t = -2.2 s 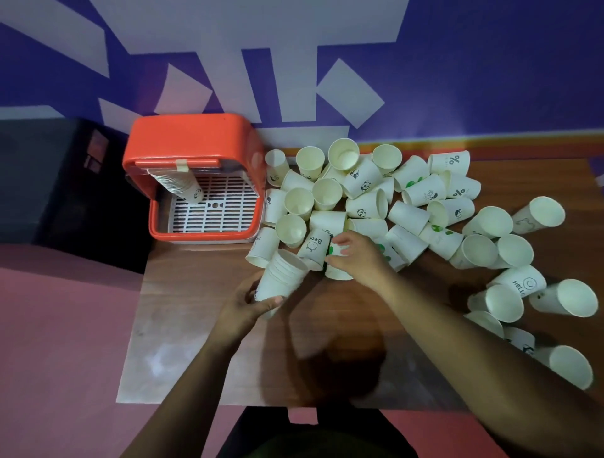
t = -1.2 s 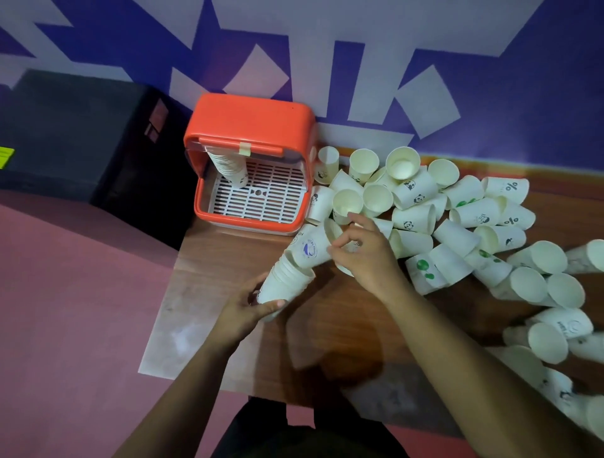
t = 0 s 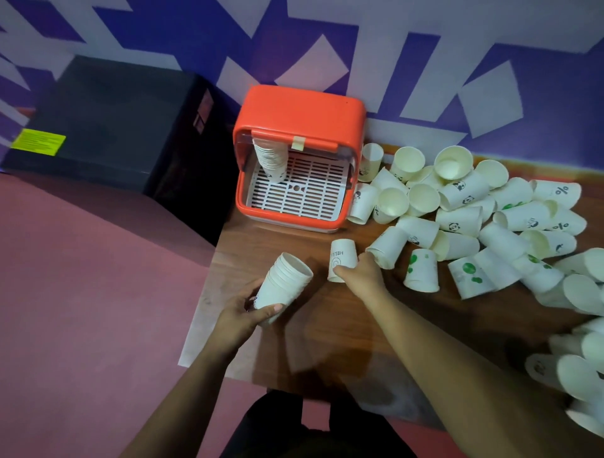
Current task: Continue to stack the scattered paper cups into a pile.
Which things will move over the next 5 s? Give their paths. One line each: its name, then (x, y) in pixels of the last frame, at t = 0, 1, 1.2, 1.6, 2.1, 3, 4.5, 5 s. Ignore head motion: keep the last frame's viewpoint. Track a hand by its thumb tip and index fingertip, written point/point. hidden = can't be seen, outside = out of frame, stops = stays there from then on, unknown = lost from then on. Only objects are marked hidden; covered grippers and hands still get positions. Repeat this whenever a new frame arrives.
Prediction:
stack of white paper cups: (282, 286) (321, 296) (307, 294) (293, 294) (342, 306) (336, 302) (393, 311) (436, 312)
paper cup with black print: (387, 247) (381, 237) (377, 238) (375, 253) (379, 299) hidden hidden hidden
paper cup with green print: (422, 270) (422, 270) (422, 270) (422, 270) (422, 270) (406, 273) hidden hidden
paper cup with green print: (470, 278) (470, 278) (470, 278) (470, 278) (470, 278) (470, 278) (451, 280) (470, 305)
left hand: (282, 309)/(275, 277) (311, 326)/(308, 289) (304, 325)/(296, 289) (287, 323)/(281, 289) (327, 335)/(333, 298) (329, 330)/(319, 297) (389, 342)/(377, 309) (420, 345)/(419, 307)
right hand: (337, 266)/(358, 257) (363, 248)/(364, 244) (367, 243)/(381, 230) (365, 265)/(370, 257) (389, 294)/(384, 277) (404, 276)/(422, 274) (464, 290)/(476, 279) (495, 311)/(486, 276)

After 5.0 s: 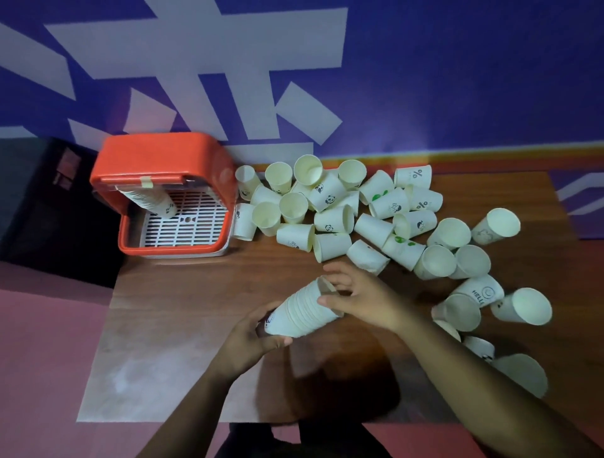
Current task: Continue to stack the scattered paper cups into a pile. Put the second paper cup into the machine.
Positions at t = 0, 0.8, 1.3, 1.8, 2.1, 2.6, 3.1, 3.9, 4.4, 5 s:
stack of white paper cups: (300, 310) (291, 301) (288, 307) (263, 307) (236, 302) (214, 296) (165, 266) (166, 215) (181, 203) (192, 198)
paper cup with black print: (367, 257) (352, 265) (330, 283) (280, 289) hidden hidden hidden hidden hidden hidden
white paper cup: (332, 246) (332, 246) (332, 246) (332, 246) (319, 282) (285, 273) (182, 245) hidden hidden hidden
left hand: (286, 345)/(284, 308) (283, 334)/(276, 303) (278, 343)/(277, 312) (257, 345)/(254, 307) (221, 338)/(225, 301) (196, 327)/(204, 296) (162, 301)/(171, 268) (159, 237)/(164, 207) (174, 216)/(176, 199) (184, 200)/(186, 200)
right hand: (318, 298)/(321, 267) (351, 280)/(369, 264) (332, 281)/(336, 259) (265, 288)/(272, 269) (312, 293)/(322, 260) (261, 277)/(290, 257) (169, 249)/(184, 230) (160, 233)/(175, 202) (182, 215)/(192, 200) (194, 201)/(206, 193)

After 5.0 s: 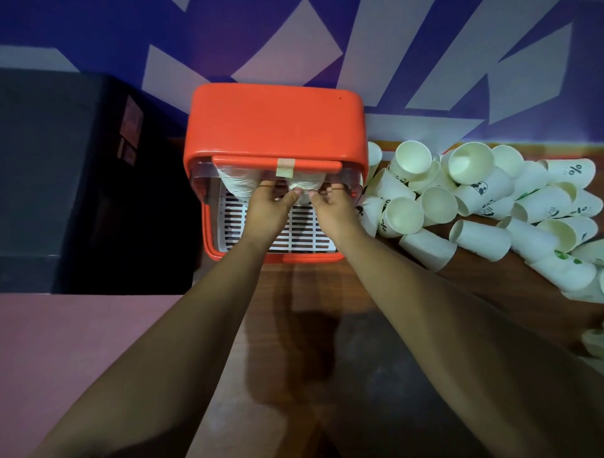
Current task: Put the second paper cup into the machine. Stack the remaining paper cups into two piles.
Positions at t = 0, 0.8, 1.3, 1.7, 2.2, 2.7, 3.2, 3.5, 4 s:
paper cup with percent print: (402, 217) (407, 216) (434, 244) (457, 338) (472, 368) stops
white paper cup: (428, 249) (428, 249) (428, 249) (428, 249) (428, 249) (429, 276) (422, 303) (417, 314) (483, 358)
paper cup with panda print: (480, 240) (480, 240) (480, 240) (480, 240) (445, 302) (480, 309) (496, 359) (456, 355) hidden
left hand: (299, 188)/(294, 186) (409, 215)/(386, 208) (445, 270)/(422, 231) (451, 364)/(443, 312) (420, 285)/(421, 253) (433, 291)/(440, 254) (448, 313)/(415, 271) (445, 340)/(410, 296) (502, 400)/(495, 334)
right hand: (311, 190)/(318, 178) (433, 221)/(424, 225) (466, 244)/(451, 234) (487, 342)/(477, 335) (478, 311)/(489, 284) (512, 323)/(512, 303) (527, 401)/(547, 341) (464, 406)/(470, 336) (539, 340)/(543, 307)

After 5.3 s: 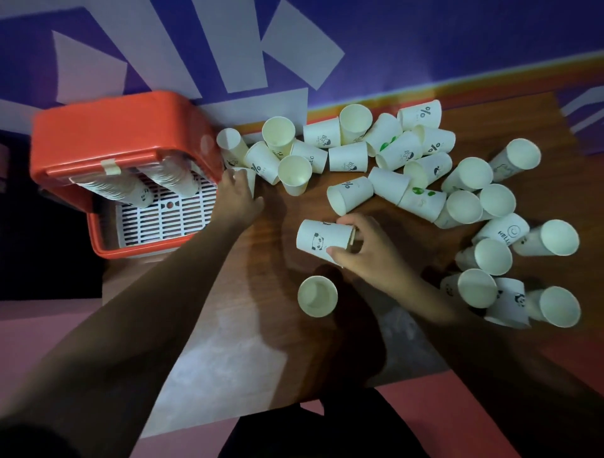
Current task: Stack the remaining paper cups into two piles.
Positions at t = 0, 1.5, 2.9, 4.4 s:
paper cup with percent print: (317, 297) (317, 297) (317, 297) (330, 289)
white paper cup: (350, 195) (339, 195) (324, 280) hidden
paper cup with black print: (243, 181) (305, 266) hidden hidden
white paper cup: (294, 175) (294, 175) (296, 172) (329, 284)
white paper cup: (388, 185) (388, 185) (388, 185) (369, 238)
left hand: (260, 198)/(241, 173) (310, 290)/(300, 240) (311, 184)/(288, 157) (333, 313)/(331, 267)
right hand: (329, 251)/(338, 222) (347, 207)/(339, 176) (328, 311)/(337, 257) (368, 255)/(388, 226)

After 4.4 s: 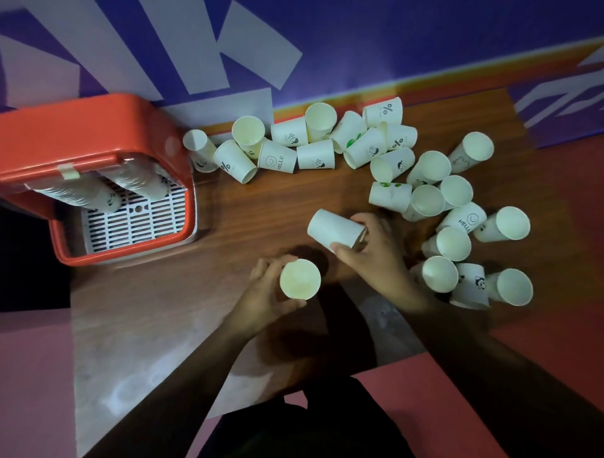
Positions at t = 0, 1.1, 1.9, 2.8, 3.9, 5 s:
paper cup with percent print: (299, 282) (350, 305) (426, 313) (457, 300) (399, 299) (498, 294)
paper cup with panda print: (436, 274) (429, 278) (467, 255) hidden hidden hidden
paper cup with panda print: (470, 286) (470, 286) (470, 286) (477, 283) (373, 324) hidden
left hand: (303, 306)/(299, 261) (349, 274)/(348, 267) (409, 285)/(394, 268) (433, 270)/(418, 270) (383, 275)/(377, 274) (466, 280)/(456, 260)
right hand: (333, 247)/(352, 219) (405, 273)/(422, 262) (485, 253)/(480, 250) (462, 300)/(482, 293) (367, 337)/(387, 303) (509, 250)/(513, 238)

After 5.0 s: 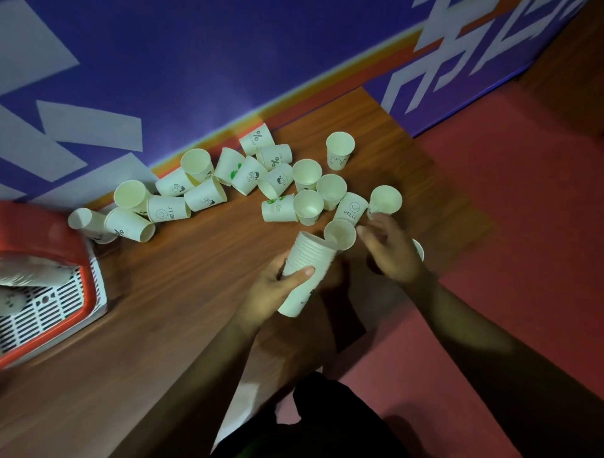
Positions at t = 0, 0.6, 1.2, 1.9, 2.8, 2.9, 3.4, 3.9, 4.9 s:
paper cup with percent print: (304, 278) (312, 269) (300, 256) (279, 258) (299, 243) (301, 243) (287, 254) (249, 278) (156, 319)
white paper cup: (416, 250) (386, 232) (317, 228) hidden hidden hidden hidden hidden hidden
white paper cup: (340, 235) (340, 235) (335, 230) (328, 223) hidden hidden hidden hidden hidden
white paper cup: (384, 201) (384, 201) (384, 201) (384, 201) (381, 202) (378, 205) (320, 210) (259, 247) hidden
paper cup with green print: (308, 207) (308, 207) (308, 207) (308, 207) (308, 207) (308, 207) (308, 207) (308, 207) (211, 251)
left hand: (315, 269)/(313, 253) (324, 258)/(320, 248) (315, 254)/(309, 230) (290, 250)/(282, 242) (307, 244)/(295, 223) (308, 244)/(296, 223) (295, 254)/(282, 232) (264, 281)/(252, 259) (156, 326)/(160, 294)
right hand: (357, 229)/(366, 216) (381, 237)/(390, 222) (312, 225)/(307, 213) (337, 225)/(345, 231) (370, 219)/(377, 214) (376, 219)/(380, 222) (335, 207)/(338, 208) (264, 252)/(265, 252) (210, 255)/(216, 260)

